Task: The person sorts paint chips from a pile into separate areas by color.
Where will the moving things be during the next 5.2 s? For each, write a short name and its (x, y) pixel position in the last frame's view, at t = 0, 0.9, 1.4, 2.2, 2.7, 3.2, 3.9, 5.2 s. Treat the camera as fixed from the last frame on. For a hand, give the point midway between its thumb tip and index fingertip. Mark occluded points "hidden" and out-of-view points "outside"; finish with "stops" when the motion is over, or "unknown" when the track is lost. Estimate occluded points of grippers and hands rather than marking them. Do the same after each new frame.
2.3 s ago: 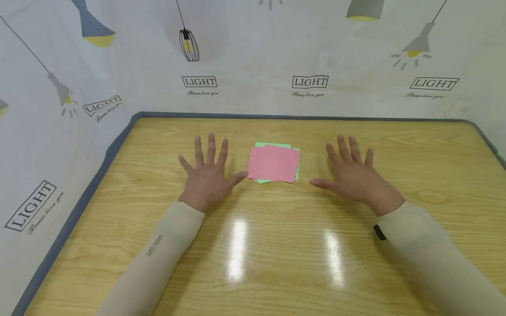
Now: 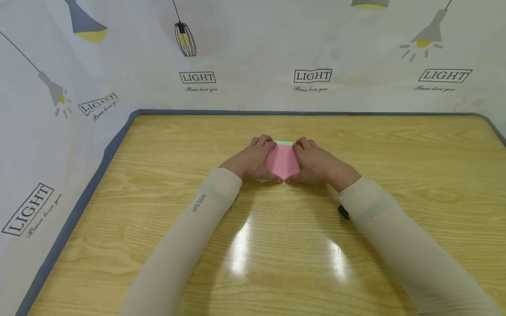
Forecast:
pink square paint chip: (282, 162) (279, 162) (265, 169) (233, 197) (227, 204) (220, 210) (216, 213) (223, 222)
left hand: (279, 163) (274, 163) (260, 172) (233, 195) (227, 200) (221, 206) (216, 208) (254, 176)
right hand: (288, 163) (285, 163) (271, 172) (244, 196) (240, 201) (234, 210) (229, 212) (269, 173)

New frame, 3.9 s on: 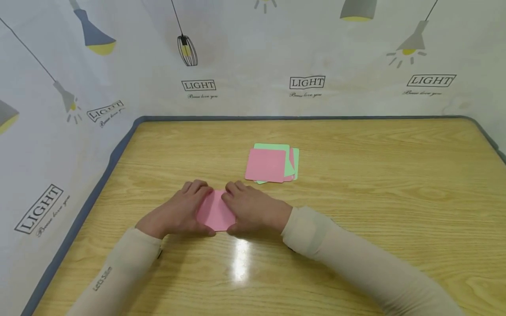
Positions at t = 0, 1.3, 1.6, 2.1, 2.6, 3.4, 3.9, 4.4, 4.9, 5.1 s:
pink square paint chip: (216, 210) (226, 216) stops
pink square paint chip: (266, 165) (266, 165) (267, 166) (269, 166) (269, 166) (268, 167) (268, 167) (261, 171) (241, 180) (233, 186)
left hand: (217, 208) (253, 177) (261, 168) (265, 167) (265, 167) (265, 167) (266, 166) (259, 171) (239, 180) (231, 185)
right hand: (229, 211) (267, 174) (275, 169) (276, 165) (276, 165) (274, 166) (272, 167) (267, 171) (249, 181) (241, 187)

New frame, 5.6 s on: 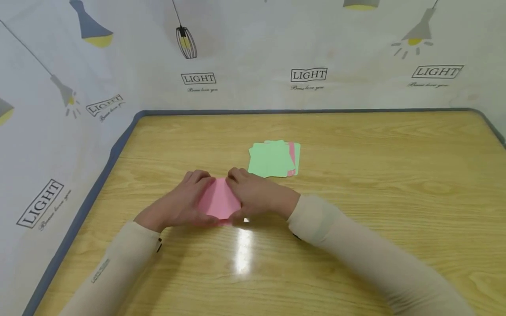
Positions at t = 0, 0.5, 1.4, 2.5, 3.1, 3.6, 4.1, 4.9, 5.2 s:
pink square paint chip: (219, 198) (216, 203) (217, 205) (234, 209) stops
light green square paint chip: (270, 160) (270, 160) (270, 160) (270, 160) (277, 160) (276, 160) (275, 161) (279, 163) (290, 165)
left hand: (221, 198) (218, 200) (219, 202) (255, 169) (268, 163) (268, 162) (268, 163) (272, 165) (282, 165)
right hand: (230, 198) (229, 201) (230, 204) (269, 167) (282, 161) (279, 162) (279, 161) (282, 163) (293, 165)

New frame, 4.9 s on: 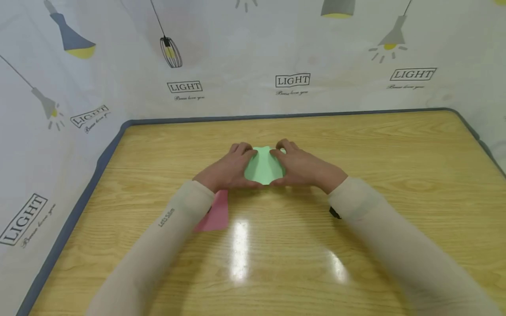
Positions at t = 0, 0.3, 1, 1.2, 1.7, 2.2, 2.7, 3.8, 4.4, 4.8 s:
light green square paint chip: (264, 167) (275, 168) (309, 180) (316, 184) (329, 195) (338, 206) (341, 210) (324, 219) stops
left hand: (260, 169) (270, 169) (299, 181) (304, 184) (313, 195) (319, 203) (322, 206) (262, 170) stops
right hand: (270, 167) (281, 168) (311, 179) (316, 181) (326, 191) (333, 200) (333, 203) (293, 171) (270, 165) (265, 166)

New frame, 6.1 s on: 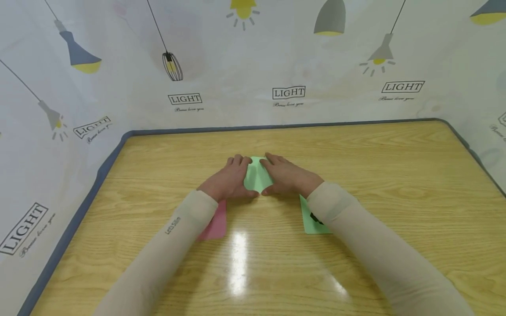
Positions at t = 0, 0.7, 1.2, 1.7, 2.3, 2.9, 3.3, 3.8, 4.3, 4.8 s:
light green square paint chip: (258, 176) (258, 176) (259, 176) (261, 176) (293, 190) (326, 211) (328, 214) (329, 214) (327, 214) (317, 220)
left hand: (256, 176) (257, 177) (255, 179) (258, 180) (285, 193) (313, 213) (313, 218) (314, 217) (314, 217) (301, 200)
right hand: (261, 174) (264, 174) (264, 176) (267, 177) (298, 191) (327, 213) (328, 217) (329, 215) (328, 216) (312, 200)

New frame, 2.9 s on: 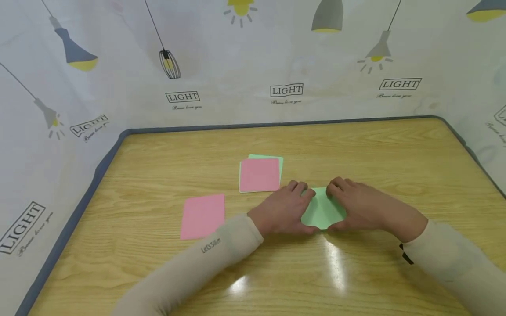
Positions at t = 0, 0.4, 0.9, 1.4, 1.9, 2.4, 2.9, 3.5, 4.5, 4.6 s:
light green square paint chip: (323, 208) (325, 211) (326, 211) (324, 211) (315, 216) stops
left hand: (311, 210) (311, 215) (312, 214) (312, 214) (299, 198) (267, 181) (257, 179) stops
right hand: (325, 211) (326, 214) (327, 212) (326, 213) (310, 197) (282, 180) (272, 176) (267, 173) (263, 174) (262, 175)

